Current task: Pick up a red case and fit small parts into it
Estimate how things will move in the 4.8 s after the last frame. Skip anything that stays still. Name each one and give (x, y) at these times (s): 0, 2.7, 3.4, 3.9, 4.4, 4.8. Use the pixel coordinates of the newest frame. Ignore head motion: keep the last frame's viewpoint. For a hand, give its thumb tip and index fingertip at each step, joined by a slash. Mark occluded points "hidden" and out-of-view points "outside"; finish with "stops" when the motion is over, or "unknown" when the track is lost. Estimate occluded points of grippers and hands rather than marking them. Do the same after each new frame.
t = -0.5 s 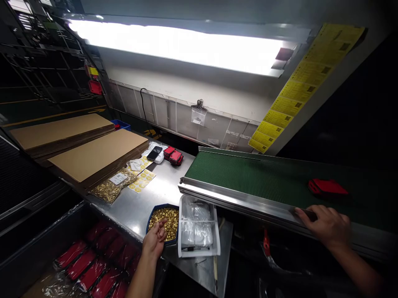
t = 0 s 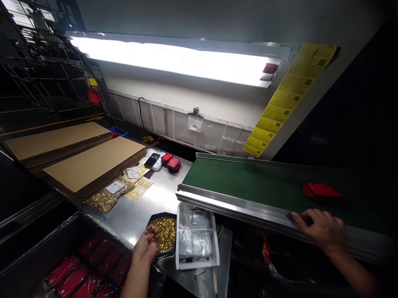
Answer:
red and black plastic case: (321, 191) (321, 191) (228, 243) (196, 273) outside outside
beige tape roll: (221, 231) hidden hidden (230, 249) (235, 264) outside
right hand: (292, 216)/(305, 219) (293, 207)/(302, 208) (238, 263)/(233, 204) (229, 242)/(231, 247) (227, 258)/(231, 258) outside

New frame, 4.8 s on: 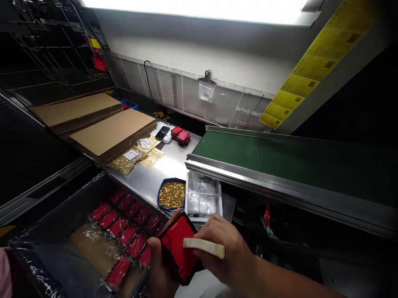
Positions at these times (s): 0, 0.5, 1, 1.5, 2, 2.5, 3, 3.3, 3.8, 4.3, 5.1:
red and black plastic case: (180, 247) (173, 251) (171, 246) (174, 260) (183, 264) (204, 267) (214, 297) (209, 288) (202, 285) (187, 288) (171, 290)
beige tape roll: (204, 248) (202, 252) (193, 254) (237, 217) (232, 211) (226, 204) stops
left hand: (157, 239)/(173, 214) (149, 240)/(171, 216) (150, 241)/(171, 217) (142, 245)/(161, 219) (148, 255)/(165, 224) outside/(203, 235) outside/(209, 255) outside/(184, 239) (170, 254)/(181, 255) unknown
right hand: (192, 259)/(194, 252) (178, 262)/(185, 254) (173, 261)/(182, 251) (232, 216)/(235, 220) unknown

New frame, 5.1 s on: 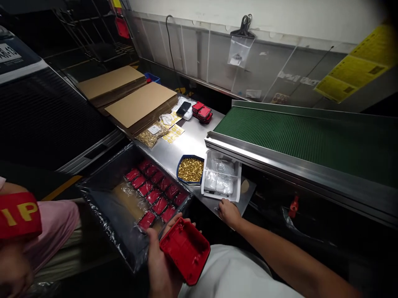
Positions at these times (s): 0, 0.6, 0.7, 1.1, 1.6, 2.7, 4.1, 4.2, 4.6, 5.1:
red and black plastic case: (185, 249) (185, 246) (185, 246) (187, 248) (194, 259) (199, 267) (203, 271) (204, 270) (203, 241) (215, 239)
metal nail clipper: (218, 210) (182, 242) (181, 243) (181, 246) (183, 244) (179, 250) (184, 249) (189, 246) (203, 251) (213, 207)
left hand: (151, 228)/(176, 215) (148, 225)/(181, 210) (148, 225)/(182, 209) (151, 226)/(185, 211) (162, 223)/(190, 211) (173, 221)/(195, 211) (178, 219)/(201, 213) (176, 220)/(201, 213) (181, 217)/(201, 213) (203, 241)/(205, 220)
right hand: (220, 212)/(219, 210) (188, 251)/(183, 259) (187, 252)/(182, 260) (189, 256)/(177, 255) (197, 251)/(185, 244) (192, 257)/(181, 248) (200, 251)/(190, 247) (206, 247)/(195, 240) (217, 254)/(209, 236) (220, 202)/(217, 212)

